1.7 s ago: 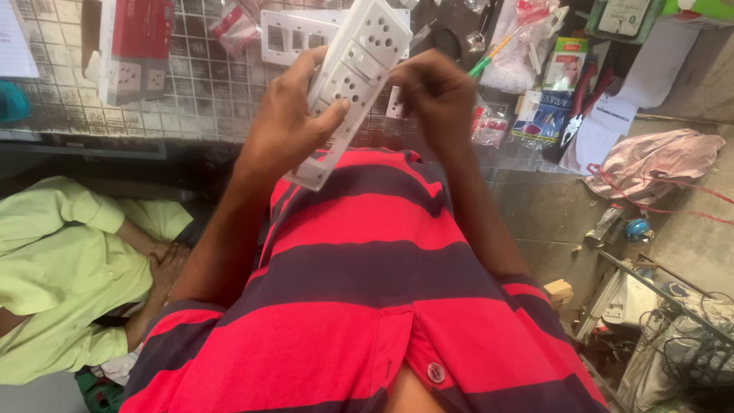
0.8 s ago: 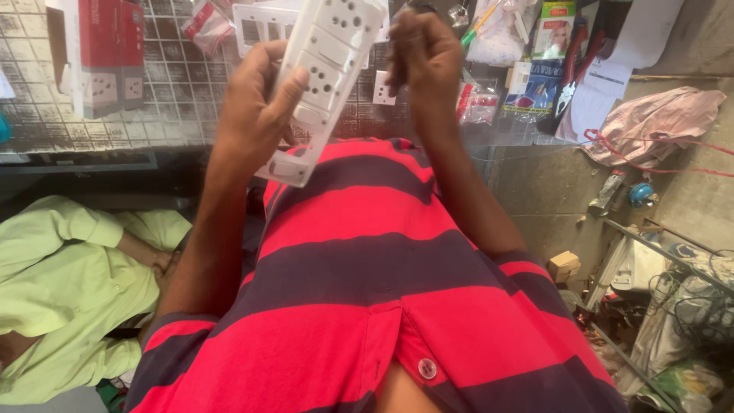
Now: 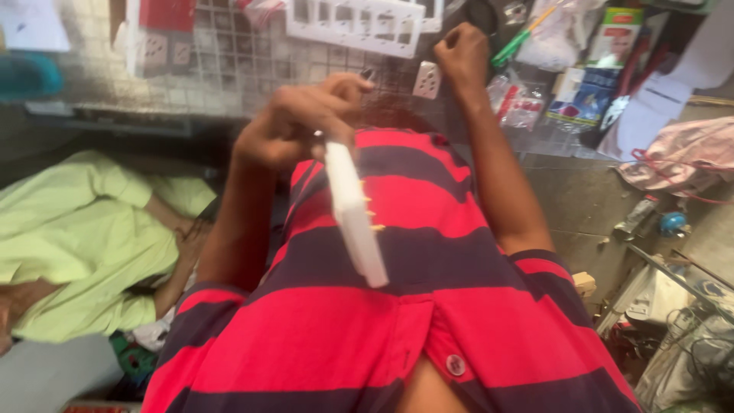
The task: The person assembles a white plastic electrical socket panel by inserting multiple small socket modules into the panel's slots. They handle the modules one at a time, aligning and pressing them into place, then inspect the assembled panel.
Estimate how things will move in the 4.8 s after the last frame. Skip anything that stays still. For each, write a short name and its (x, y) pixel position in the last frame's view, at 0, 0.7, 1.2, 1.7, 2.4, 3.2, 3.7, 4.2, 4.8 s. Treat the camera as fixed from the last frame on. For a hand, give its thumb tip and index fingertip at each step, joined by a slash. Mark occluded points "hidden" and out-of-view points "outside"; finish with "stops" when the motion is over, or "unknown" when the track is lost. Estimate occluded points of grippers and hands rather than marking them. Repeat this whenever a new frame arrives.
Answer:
white switch and socket panel: (353, 206) (353, 207) (360, 205) (357, 208) (235, 186) (300, 239) (334, 229) (364, 219) (367, 220)
left hand: (325, 161)/(348, 150) (341, 170)/(367, 164) (346, 166)/(372, 161) (343, 169)/(365, 165) (217, 174)/(246, 138) (288, 206)/(289, 209) (331, 186)/(328, 190) (358, 185)/(363, 178) (359, 181)/(365, 174)
right hand: (441, 37)/(447, 37) (376, 166)/(373, 159) (374, 162)/(372, 154) (377, 175)/(368, 163) (447, 95)/(445, 87) unknown

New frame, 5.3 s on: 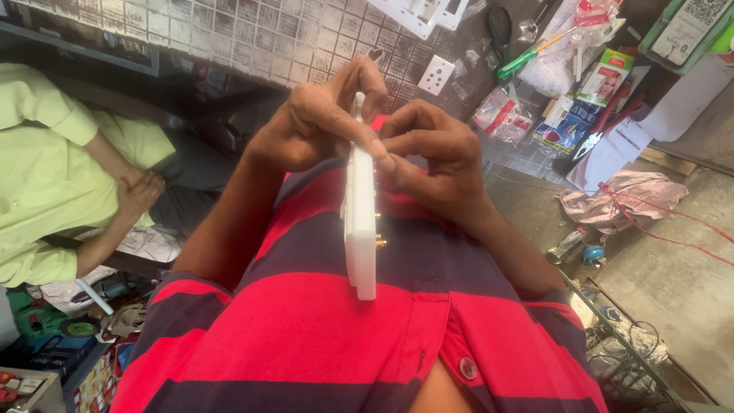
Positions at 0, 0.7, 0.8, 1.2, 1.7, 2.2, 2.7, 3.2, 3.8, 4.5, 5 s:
white switch and socket panel: (361, 201) (357, 203) (349, 209) (334, 199) (317, 207) (299, 239) (303, 234) (330, 232) (354, 215) stops
left hand: (358, 161)/(376, 153) (359, 161)/(372, 155) (349, 161)/(363, 159) (328, 160)/(342, 166) (303, 172)/(317, 184) (289, 209)/(310, 210) (293, 204)/(311, 207) (325, 186)/(343, 191) (352, 170)/(374, 177) stops
right hand: (383, 164)/(378, 151) (425, 121)/(410, 120) (491, 78)/(477, 69) (497, 95)/(494, 85) (419, 148)/(407, 139) (440, 126)/(443, 118) (486, 62)/(485, 68) (476, 48)/(474, 57) (380, 176)/(377, 165) (380, 176)/(380, 166) (378, 167)/(379, 156)

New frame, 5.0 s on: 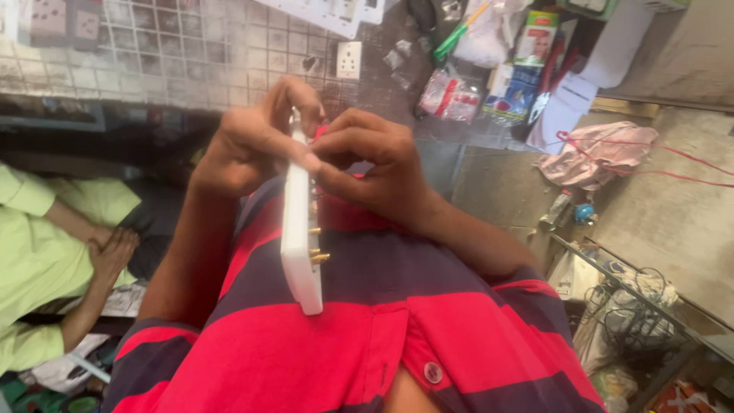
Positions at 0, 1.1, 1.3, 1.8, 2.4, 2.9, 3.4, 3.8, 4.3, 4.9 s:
white switch and socket panel: (302, 216) (313, 207) stops
left hand: (298, 174)/(309, 168) (308, 169)/(320, 160) stops
right hand: (316, 164)/(315, 153) (336, 166)/(322, 156) (339, 166)/(326, 155) (341, 165)/(328, 156) (349, 157)/(331, 145) (342, 157)/(328, 144) (345, 156)/(332, 147) stops

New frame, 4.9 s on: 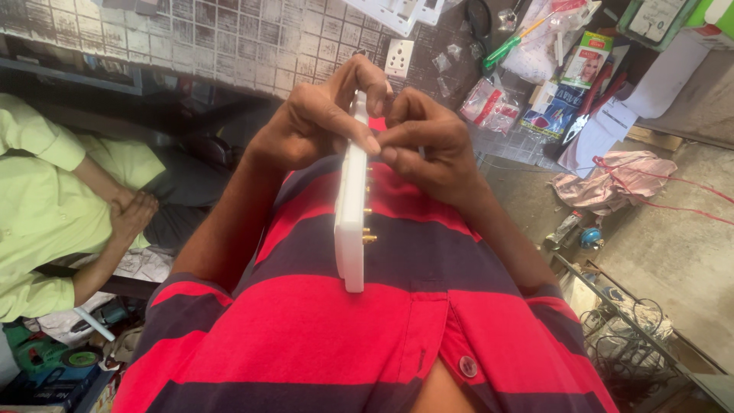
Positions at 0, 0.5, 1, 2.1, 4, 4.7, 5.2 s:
white switch and socket panel: (351, 197) (349, 197) (349, 199) (333, 168) (359, 33) (304, 19) (342, 15)
left hand: (349, 155)/(369, 154) (349, 155)/(366, 154) (352, 157)/(366, 156) (322, 148)/(329, 134) (356, 40)/outside (325, 58)/(320, 28) (341, 42)/(359, 8)
right hand: (384, 157)/(374, 145) (381, 158)/(370, 146) (388, 142)/(375, 140) (376, 138)/(360, 130) unknown

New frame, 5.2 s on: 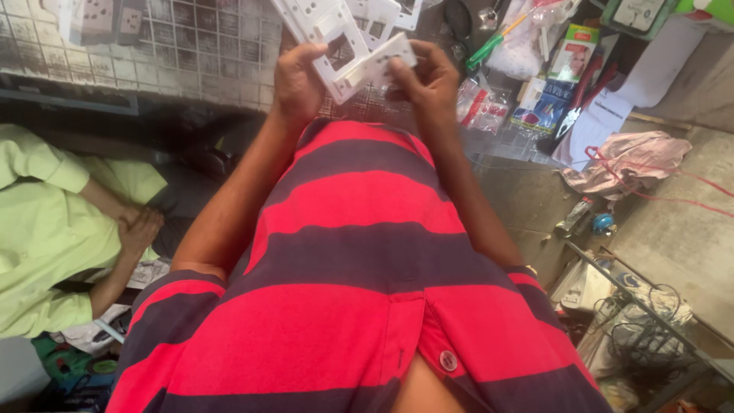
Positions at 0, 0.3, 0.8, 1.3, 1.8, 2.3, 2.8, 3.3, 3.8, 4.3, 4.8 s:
white switch and socket panel: (321, 21) (343, 12) (349, 18) (347, 27) (355, 45) (355, 51) (355, 51) (314, 53) (283, 47) (318, 39) (330, 54)
small white socket module: (391, 59) (367, 59) (365, 57) (359, 65) (360, 85) (360, 88) (358, 83) (325, 83) (299, 87) (330, 70) (335, 85)
left hand: (321, 48)/(338, 12) (348, 69)/(352, 5) (355, 68)/outside (353, 62)/(341, 9) (353, 82)/(349, 25) (351, 81)/(348, 45) (357, 87)/(342, 37) (331, 87)/(324, 57) (308, 87)/(308, 71) (337, 68)/(326, 36) (342, 82)/(331, 49)
right hand: (391, 65)/(397, 49) (372, 59)/(379, 53) (383, 58)/(381, 60) (370, 74)/(387, 39) (380, 87)/(390, 57) (378, 89)/(374, 76) (369, 87)/(370, 70) (423, 67)/(422, 55) unknown

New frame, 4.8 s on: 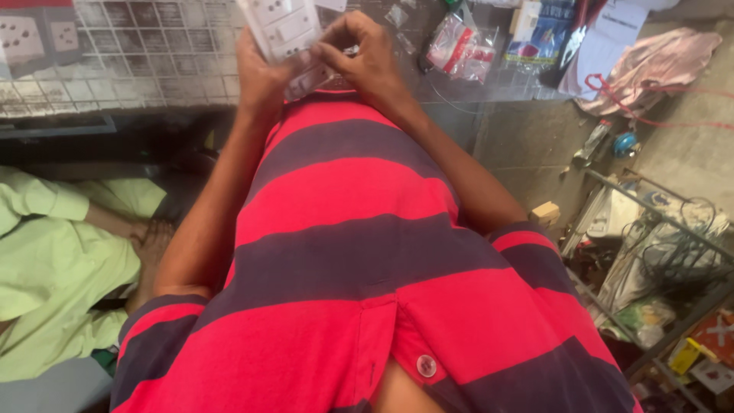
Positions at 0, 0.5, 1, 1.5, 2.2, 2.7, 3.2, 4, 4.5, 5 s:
white switch and socket panel: (284, 25) (244, 51) (211, 57) (222, 8) outside outside outside outside outside outside
small white socket module: (298, 60) (262, 90) (235, 97) (239, 53) (266, 36) (261, 20) hidden hidden hidden hidden
left hand: (305, 54)/(286, 18) (269, 86)/(242, 52) (245, 92)/(213, 65) (255, 46)/outside (278, 31)/outside (260, 12)/outside outside outside (265, 45)/(194, 25) outside
right hand: (316, 47)/(326, 35) (281, 85)/(285, 76) (341, 59)/(351, 27) (370, 2)/outside (326, 13)/outside unknown

